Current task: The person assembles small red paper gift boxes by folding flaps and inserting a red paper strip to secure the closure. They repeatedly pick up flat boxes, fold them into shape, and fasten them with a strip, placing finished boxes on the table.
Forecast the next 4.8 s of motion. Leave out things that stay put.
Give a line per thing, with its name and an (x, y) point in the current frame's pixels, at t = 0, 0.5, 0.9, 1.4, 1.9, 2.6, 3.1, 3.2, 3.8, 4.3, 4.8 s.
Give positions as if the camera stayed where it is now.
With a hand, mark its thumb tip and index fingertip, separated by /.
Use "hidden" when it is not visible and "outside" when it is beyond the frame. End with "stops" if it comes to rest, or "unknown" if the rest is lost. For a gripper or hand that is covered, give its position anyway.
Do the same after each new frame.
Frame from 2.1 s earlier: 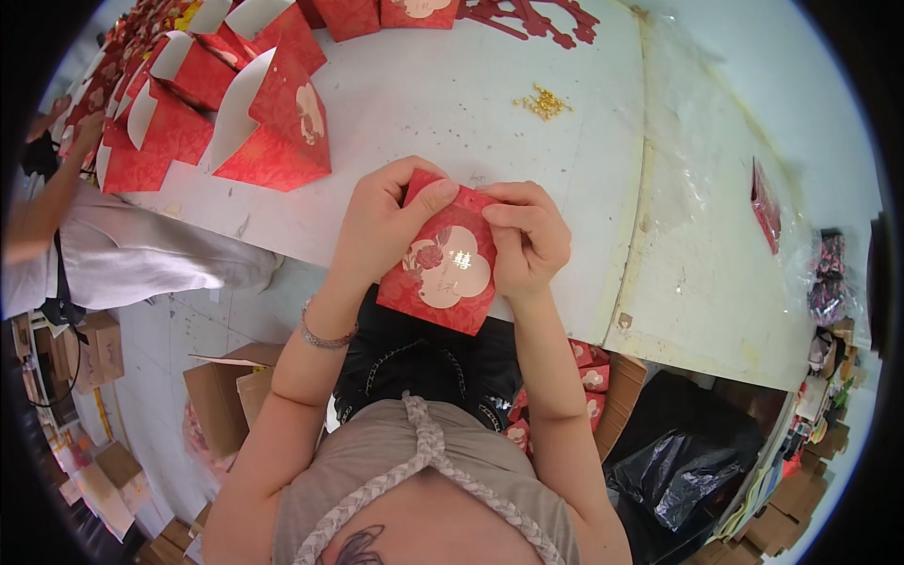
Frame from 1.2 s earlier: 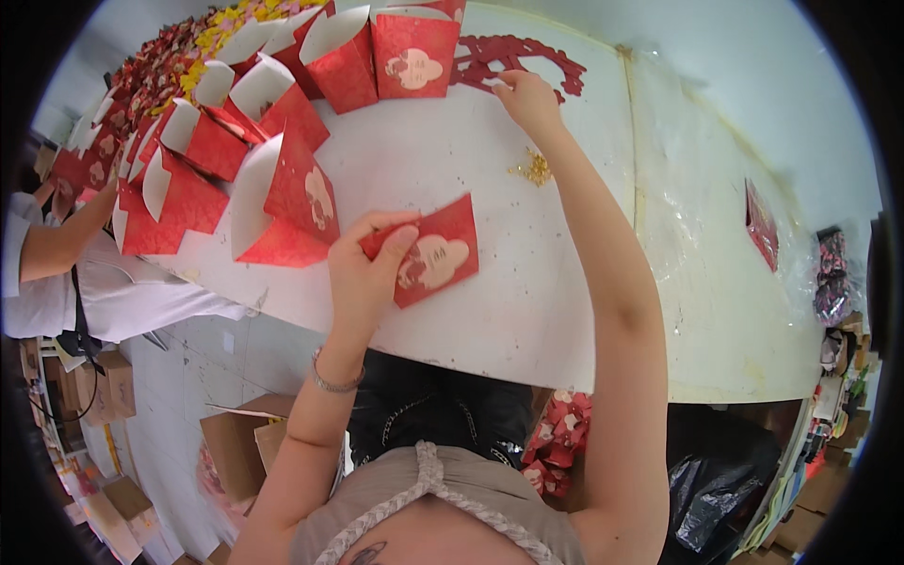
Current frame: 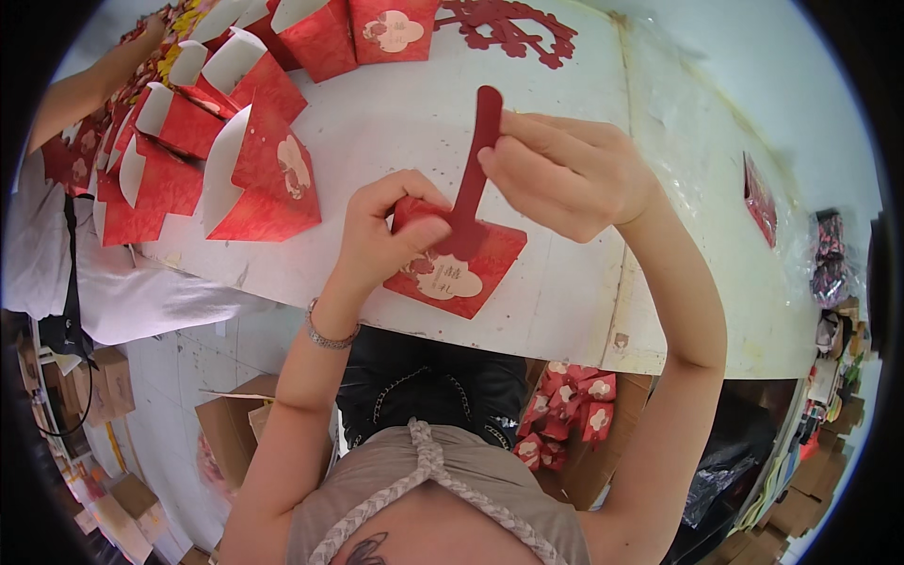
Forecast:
red paper gift box: (452, 264) (432, 228) (438, 239) (460, 231) (426, 256) (451, 238) (447, 228) (434, 228) (403, 261) (408, 248) (416, 243)
dark red paper strip: (475, 172) (398, 140) (410, 226) (402, 304) (477, 275) (443, 334) (462, 317) (467, 277) (413, 216) (384, 245) (388, 248)
small gold fastener pin: hidden hidden (429, 222) hidden hidden hidden (436, 244) (434, 244) (419, 248) hidden hidden
left hand: (440, 216)/(438, 210) (401, 181)/(399, 172) (408, 202)/(408, 193) (417, 233)/(421, 224) (427, 254)/(419, 234) (436, 282)/(419, 248) (445, 265)/(422, 247) (435, 251)/(418, 238) (381, 192)/(422, 170) (383, 223)/(388, 215) (395, 229)/(399, 216)
right hand: (514, 162)/(505, 159) (502, 136)/(505, 135) (449, 247)/(440, 235) (434, 263)/(441, 245) (435, 260)/(449, 236) (460, 275)/(454, 257) (448, 261)/(456, 239) (440, 255)/(450, 235) (432, 255)/(447, 249) (425, 264)/(443, 251) (426, 265)/(438, 247)

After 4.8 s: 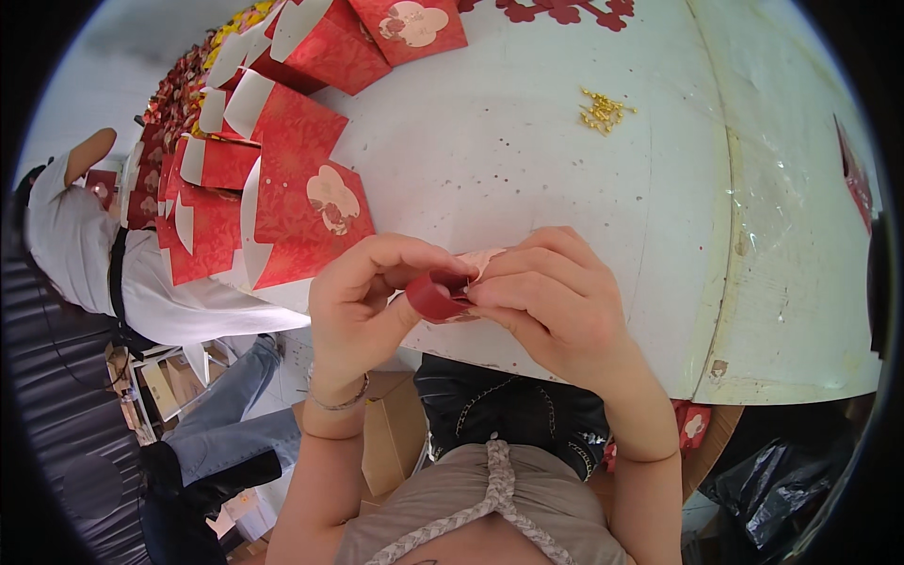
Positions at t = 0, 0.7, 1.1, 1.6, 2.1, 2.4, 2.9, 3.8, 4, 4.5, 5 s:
red paper gift box: (463, 290) (478, 286) (464, 285) (492, 285) (480, 307) (476, 316) (495, 309) hidden hidden hidden hidden
dark red paper strip: (431, 299) (441, 326) (446, 326) (452, 317) (459, 285) (461, 267) (483, 271) hidden hidden hidden hidden
red paper gift box: hidden hidden hidden (433, 108) (433, 108) (433, 108) (433, 108) (419, 242) (442, 209) (506, 228) (514, 221)
left hand: (435, 278)/(441, 259) (447, 312)/(433, 289) (464, 320)/(467, 280) (459, 321)/(478, 290) (452, 291)/(455, 274) (458, 281)/(451, 263) (468, 277)/(460, 269) (412, 259)/(319, 250) (406, 268)/(344, 216) (429, 238)/(448, 210) (424, 198)/(454, 184)
right hand: (481, 311)/(490, 294) (483, 303)/(487, 283) (489, 318)/(486, 304) (492, 308)/(491, 306) (496, 295)/(503, 290) (462, 280)/(443, 227) (496, 287)/(499, 270) (501, 300)/(544, 248) (467, 285)/(510, 216) (529, 250)/(543, 232) (568, 202)/(556, 184)

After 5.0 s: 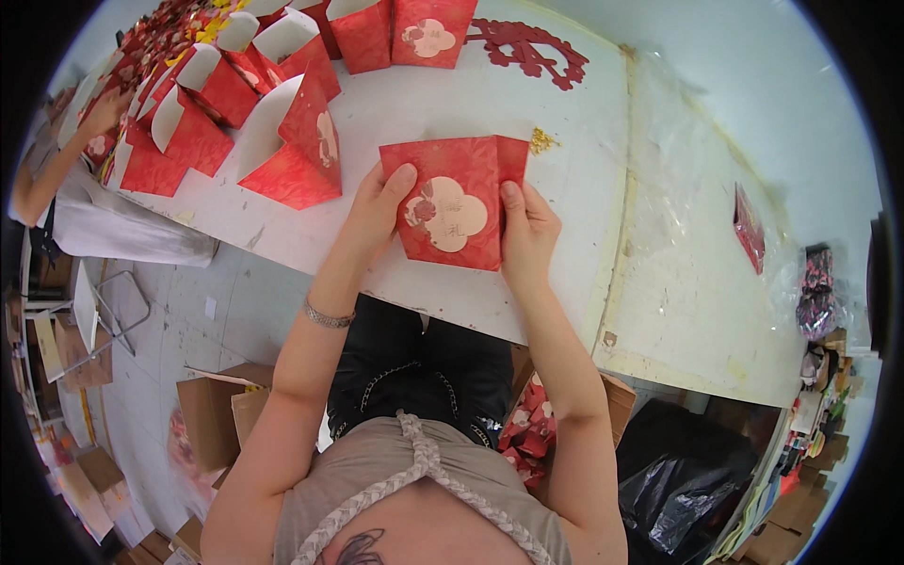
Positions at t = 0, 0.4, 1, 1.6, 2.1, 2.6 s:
red paper gift box: (452, 202) (469, 199) (458, 216) (454, 242) (444, 248) (449, 262)
left hand: (406, 155)/(425, 155) (425, 170)/(433, 170) (436, 175)/(434, 175) (439, 183)/(443, 164) (449, 183)/(452, 175) (435, 184)/(437, 198)
right hand: (505, 186)/(496, 176) (498, 187)/(504, 196) (495, 184)/(504, 180) (485, 195)/(482, 172) (479, 194)/(474, 181) (483, 217)/(477, 215)

